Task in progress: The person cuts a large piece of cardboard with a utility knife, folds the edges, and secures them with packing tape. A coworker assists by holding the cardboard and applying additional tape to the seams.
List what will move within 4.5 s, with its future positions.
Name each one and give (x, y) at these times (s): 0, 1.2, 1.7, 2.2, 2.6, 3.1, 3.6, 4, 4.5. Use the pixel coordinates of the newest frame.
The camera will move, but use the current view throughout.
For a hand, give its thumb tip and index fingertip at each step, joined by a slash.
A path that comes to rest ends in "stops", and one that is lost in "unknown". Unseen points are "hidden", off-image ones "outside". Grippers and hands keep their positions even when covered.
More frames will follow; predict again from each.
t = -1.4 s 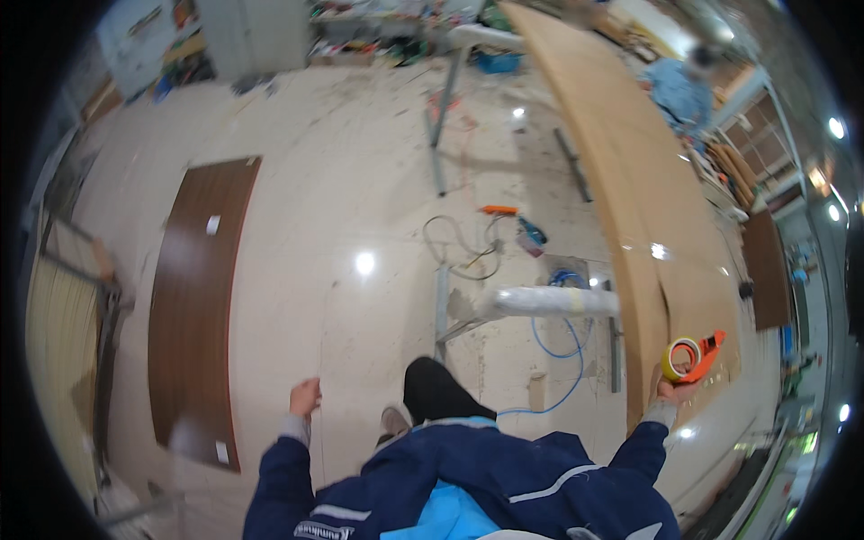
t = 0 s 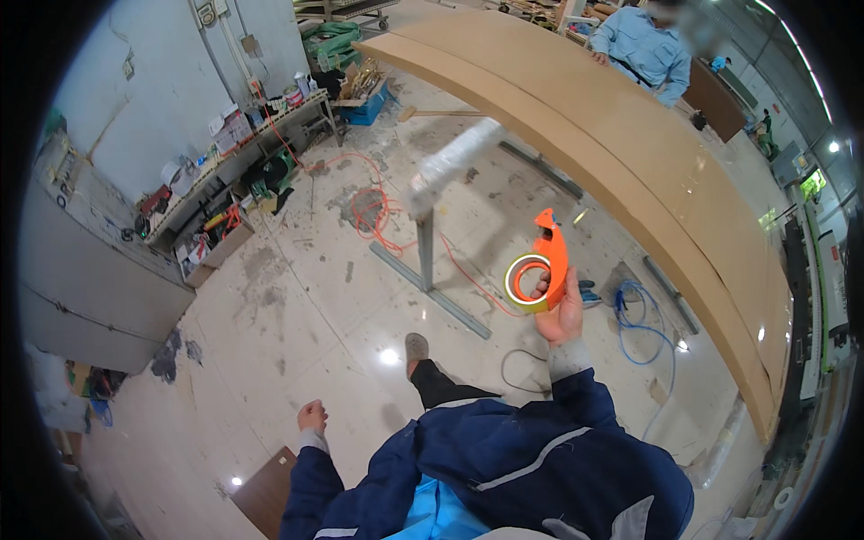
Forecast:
orange tape dispenser: (541, 267) (522, 226) (605, 154) (631, 133) (614, 116) (589, 136) (551, 175) (531, 201) (511, 200)
metal trestle with plastic-wrapped top: (456, 157) (456, 157) (456, 157) (456, 157) (456, 157) (456, 157) (456, 157) (460, 180) (435, 166)
left hand: (319, 400)/(321, 404) (482, 89)/(483, 126) (500, 107)/(511, 90) (484, 126)/(510, 105) (484, 123)/(510, 103) (485, 127)/(507, 104) (492, 121)/(508, 98) (454, 167)/(472, 193) (440, 164)/(443, 183)
right hand: (574, 267)/(555, 259) (519, 169)/(518, 166) (592, 79)/(585, 83) (612, 57)/(606, 64) (587, 43)/(592, 55) (563, 56)/(567, 67) (518, 91)/(525, 102) (503, 119)/(513, 131) (488, 120)/(503, 134)

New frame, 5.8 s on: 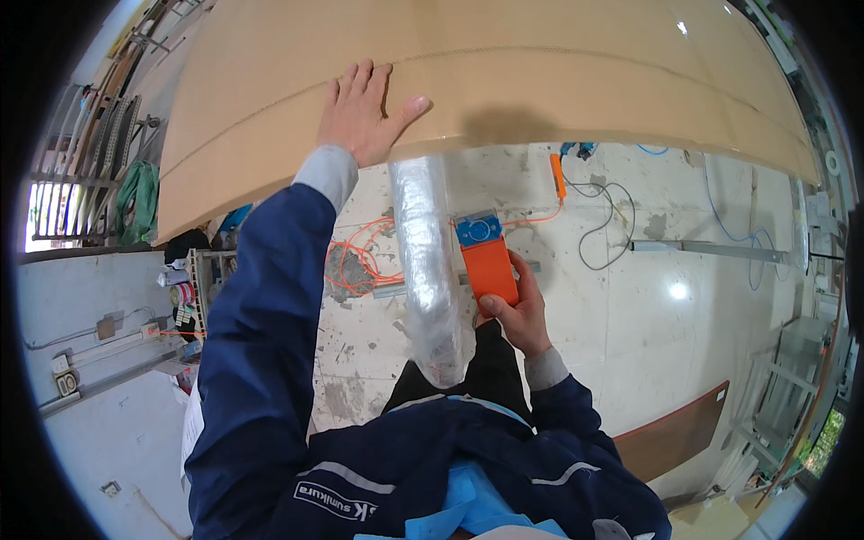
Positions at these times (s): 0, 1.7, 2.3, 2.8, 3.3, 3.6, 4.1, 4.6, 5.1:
left hand: (425, 106)/(380, 63) (428, 119)/(379, 81) (423, 104)/(378, 67) (437, 149)/(406, 66) (432, 149)/(397, 64) (431, 148)/(395, 68) (427, 150)/(391, 67) (371, 290)/(358, 247) (247, 287)/(261, 291)
right hand: (484, 293)/(499, 256) (484, 147)/(490, 137) (586, 242)/(585, 235) (638, 149)/(639, 132) outside outside (391, 11)/outside (420, 76)/(467, 40) (401, 66)/(456, 51)

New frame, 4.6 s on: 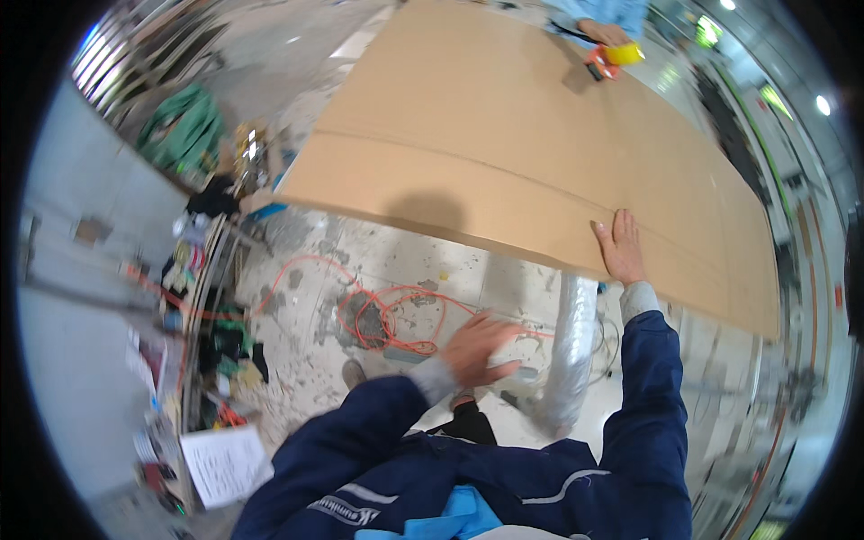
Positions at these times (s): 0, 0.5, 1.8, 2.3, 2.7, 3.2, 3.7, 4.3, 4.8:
large cardboard sheet wrapping a panel: (540, 142) (540, 142) (540, 142) (478, 158) (474, 147) (476, 170) (498, 193) (504, 192) (515, 196)
left hand: (506, 363)/(511, 325) (293, 298)/(301, 307) (319, 130)/(363, 103) (320, 174)/(402, 164) (326, 185)/(389, 175) (341, 106)/(359, 92) (343, 145)/(352, 160) (339, 145)/(327, 164) (340, 79)/(344, 79)
right hand: (597, 222)/(623, 209) (594, 210)/(616, 214) (304, 220)/(359, 208) (307, 224)/(359, 196) (302, 204)/(371, 191) (325, 174)/(380, 165) (348, 128)/(401, 121) (355, 132)/(402, 123) (351, 134)/(378, 115)

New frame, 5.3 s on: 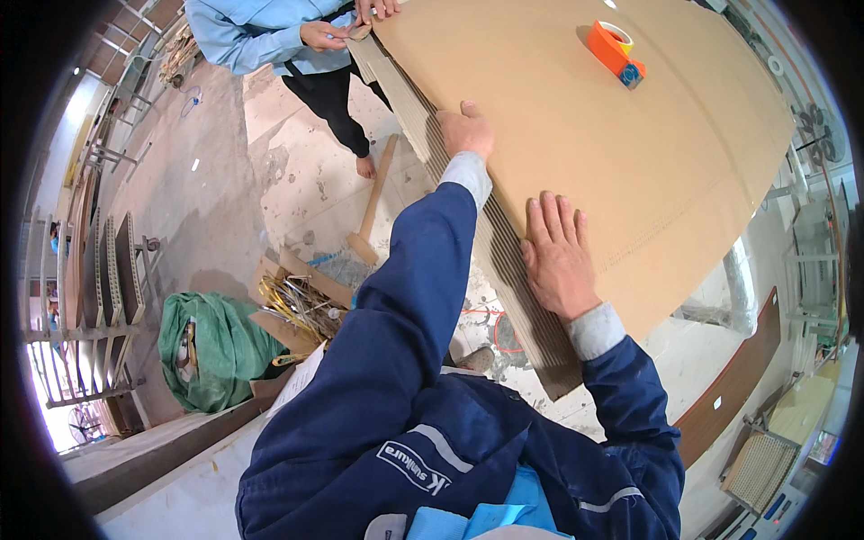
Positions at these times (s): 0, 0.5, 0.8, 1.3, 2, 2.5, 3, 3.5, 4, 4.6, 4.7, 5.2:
large cardboard sheet wrapping a panel: (601, 155) (578, 111) (579, 105) (612, 147) (631, 208) (613, 158) (592, 126) (599, 139) (603, 179) (600, 207) (596, 210) (595, 223)
left hand: (466, 102)/(447, 114) (413, 41)/(409, 59) (400, 36)/(397, 49) (450, 91)/(440, 108) (504, 168)/(488, 180) (433, 117)/(436, 129) (425, 135)/(447, 145) (438, 136)/(468, 139) (469, 170)/(505, 163) (511, 235)/(551, 223) (514, 241)/(560, 232) (526, 265)/(567, 252)
right hand: (528, 242)/(537, 201) (476, 155)/(475, 120) (451, 117)/(451, 88) (492, 177)/(495, 141) (525, 239)/(539, 205) (478, 152)/(484, 122) (420, 74)/(423, 55) (449, 110)/(445, 83) (520, 225)/(519, 188) (559, 293)/(561, 257) (576, 315)/(585, 280) (572, 333)/(583, 309)

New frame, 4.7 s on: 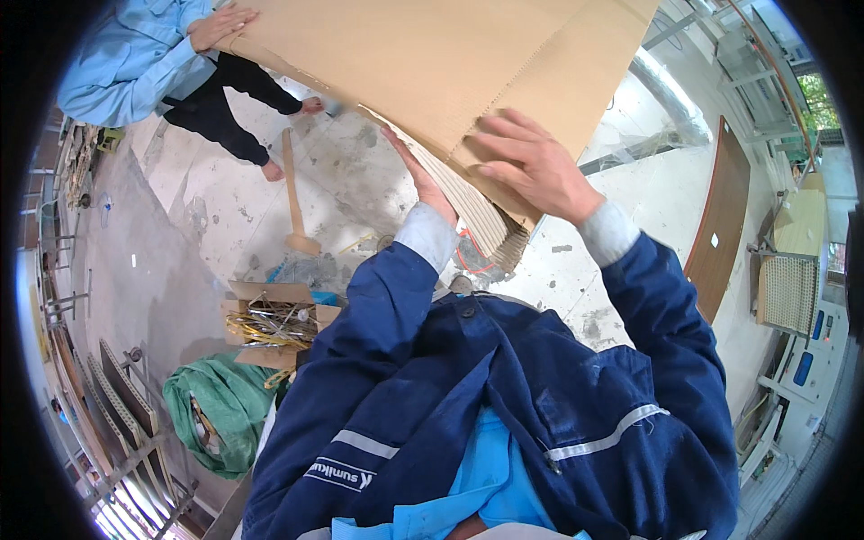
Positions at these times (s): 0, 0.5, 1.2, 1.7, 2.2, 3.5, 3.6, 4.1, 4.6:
large cardboard sheet wrapping a panel: (452, 67) (459, 80) (459, 86) (468, 85) (467, 82) (451, 50) (448, 48) (461, 23) (461, 18)
left hand: (386, 137)/(438, 112) (410, 153)/(456, 127) (405, 145)/(440, 122) (404, 142)/(439, 111) (423, 149)/(447, 133) (262, 51)/(285, 50) (264, 51)/(285, 53) (272, 53)/(283, 64) (275, 45)/(244, 60)
right hand: (482, 172)/(475, 134) (494, 196)/(492, 166) (510, 226)/(524, 182) (512, 240)/(527, 226) (520, 214)/(532, 211) (533, 206)/(520, 218) (533, 207)/(522, 216) (529, 213)/(522, 217) (529, 227)/(523, 220)

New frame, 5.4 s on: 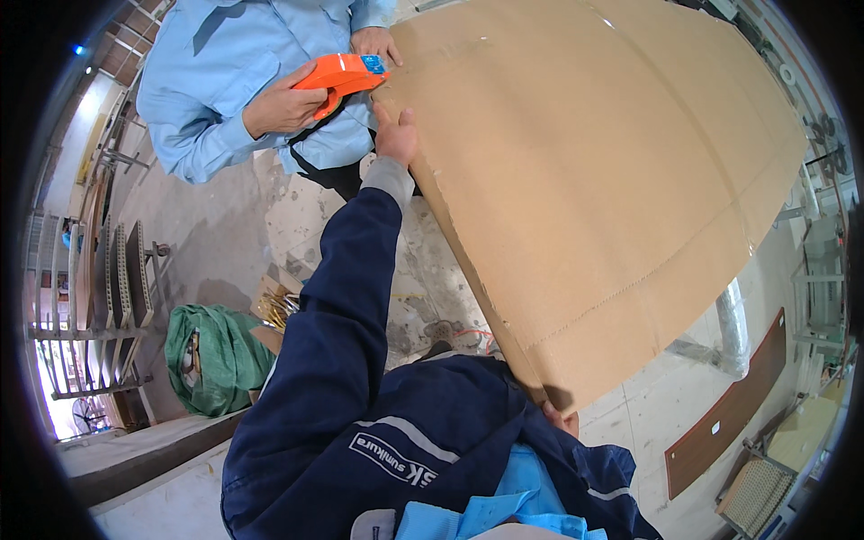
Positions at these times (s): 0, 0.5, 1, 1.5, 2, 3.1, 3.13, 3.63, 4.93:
left hand: (409, 112)/(372, 108) (409, 111)/(381, 118) (407, 110)/(385, 125) (406, 110)/(386, 126) (408, 109)/(385, 126) (400, 110)/(404, 120) (398, 107)/(415, 115) stops

